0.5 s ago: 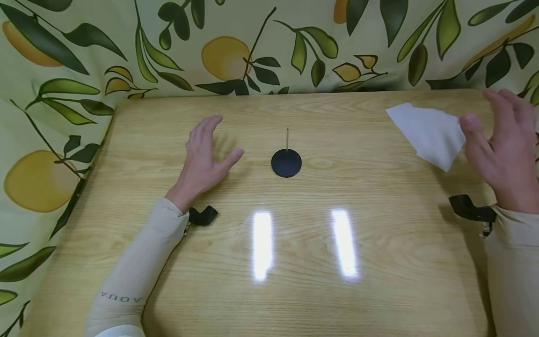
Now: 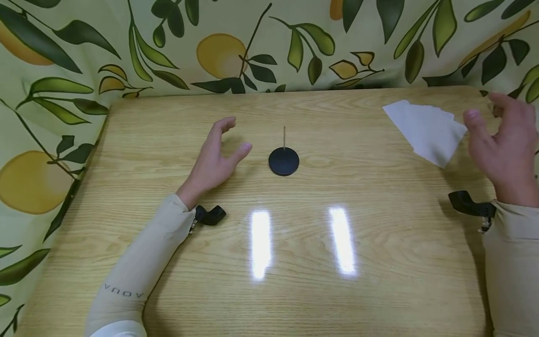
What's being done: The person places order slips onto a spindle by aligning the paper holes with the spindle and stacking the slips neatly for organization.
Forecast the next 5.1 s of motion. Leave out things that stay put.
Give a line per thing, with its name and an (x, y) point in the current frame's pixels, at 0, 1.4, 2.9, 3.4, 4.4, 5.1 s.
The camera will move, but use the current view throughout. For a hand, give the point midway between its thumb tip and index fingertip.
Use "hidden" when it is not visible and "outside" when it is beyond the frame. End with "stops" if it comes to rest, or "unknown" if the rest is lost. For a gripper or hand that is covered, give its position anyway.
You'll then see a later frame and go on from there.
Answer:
left hand: (244, 130) (284, 150) (290, 161) stops
right hand: (493, 98) (469, 118) (459, 133) (459, 131) (458, 129) (474, 119)

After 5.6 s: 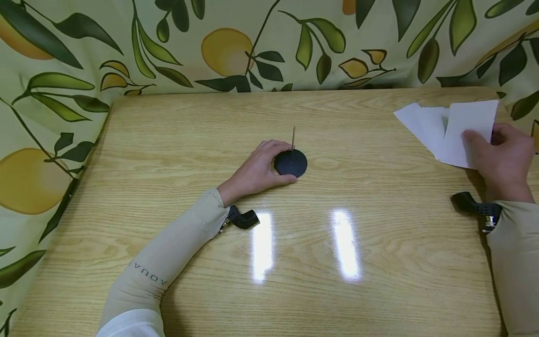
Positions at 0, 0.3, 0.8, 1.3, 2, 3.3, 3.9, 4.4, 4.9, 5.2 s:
white paper order slip: (468, 134) (468, 133) (463, 134) (455, 133) (429, 127) (378, 110) (349, 94) (336, 110) (334, 123) (330, 119)
left hand: (298, 164) (297, 164) (297, 163) (297, 162) (297, 162) (296, 162) (297, 161) (287, 132) (293, 116) (286, 112)
right hand: (485, 126) (486, 124) (479, 123) (469, 120) (442, 117) (387, 97) (362, 87) (347, 102) (342, 116) (346, 116)

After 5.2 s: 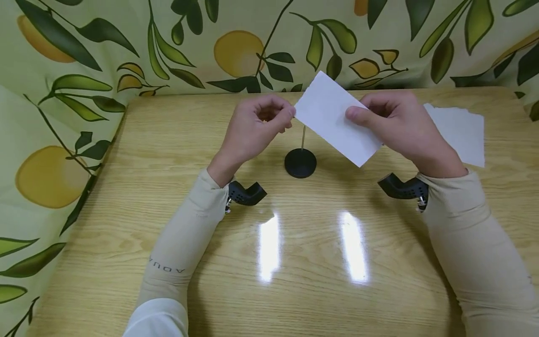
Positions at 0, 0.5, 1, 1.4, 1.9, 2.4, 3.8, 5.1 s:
white paper order slip: (339, 119) (346, 103) (350, 103) (352, 101) (349, 107) (346, 115) (343, 119) (342, 124)
left hand: (296, 112) (296, 115) (302, 118) (301, 116) (301, 122) (299, 128) (295, 130) (297, 135)
right hand: (356, 117) (380, 100) (383, 92) (385, 92) (386, 96) (386, 105) (384, 111) (382, 121)

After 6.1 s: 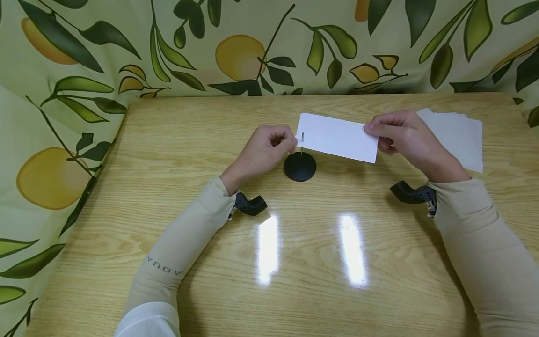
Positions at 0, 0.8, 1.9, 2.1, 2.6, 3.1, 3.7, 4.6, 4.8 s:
white paper order slip: (337, 138) (333, 150) (330, 156) (330, 157) (330, 157) (330, 159) (329, 160) stops
left hand: (296, 146) (295, 157) (292, 164) stops
right hand: (374, 134) (369, 147) (363, 153) (362, 153) (362, 154) (362, 155) (361, 154) (378, 149) (393, 141)

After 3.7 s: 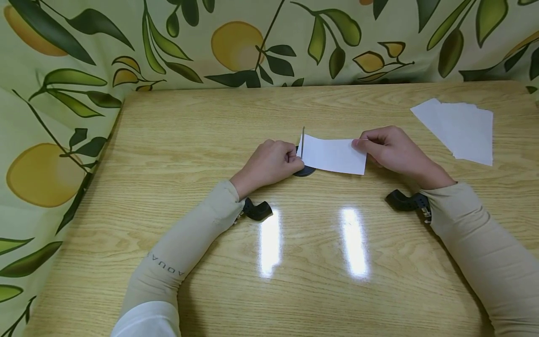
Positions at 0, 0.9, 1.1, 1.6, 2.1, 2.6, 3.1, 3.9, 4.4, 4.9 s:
left hand: (293, 163) (292, 162) (292, 162) (299, 152) (307, 156) stops
right hand: (365, 148) (383, 142) (398, 134) (432, 117) (454, 107) (461, 107) (468, 102) (484, 98) (487, 105) (487, 109)

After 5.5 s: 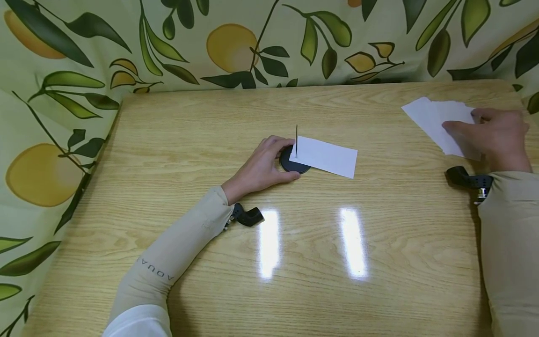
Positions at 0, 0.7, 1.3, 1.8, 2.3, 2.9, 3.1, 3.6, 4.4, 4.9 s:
white paper order slip: (462, 131) (461, 129) (462, 128) (461, 128) (463, 125) (463, 124) (464, 123) (458, 121) (457, 112) (448, 113)
right hand: (476, 115) (475, 116) (470, 117) (470, 116) (475, 112) (482, 109) (481, 112) (483, 111) (486, 100) (477, 102)

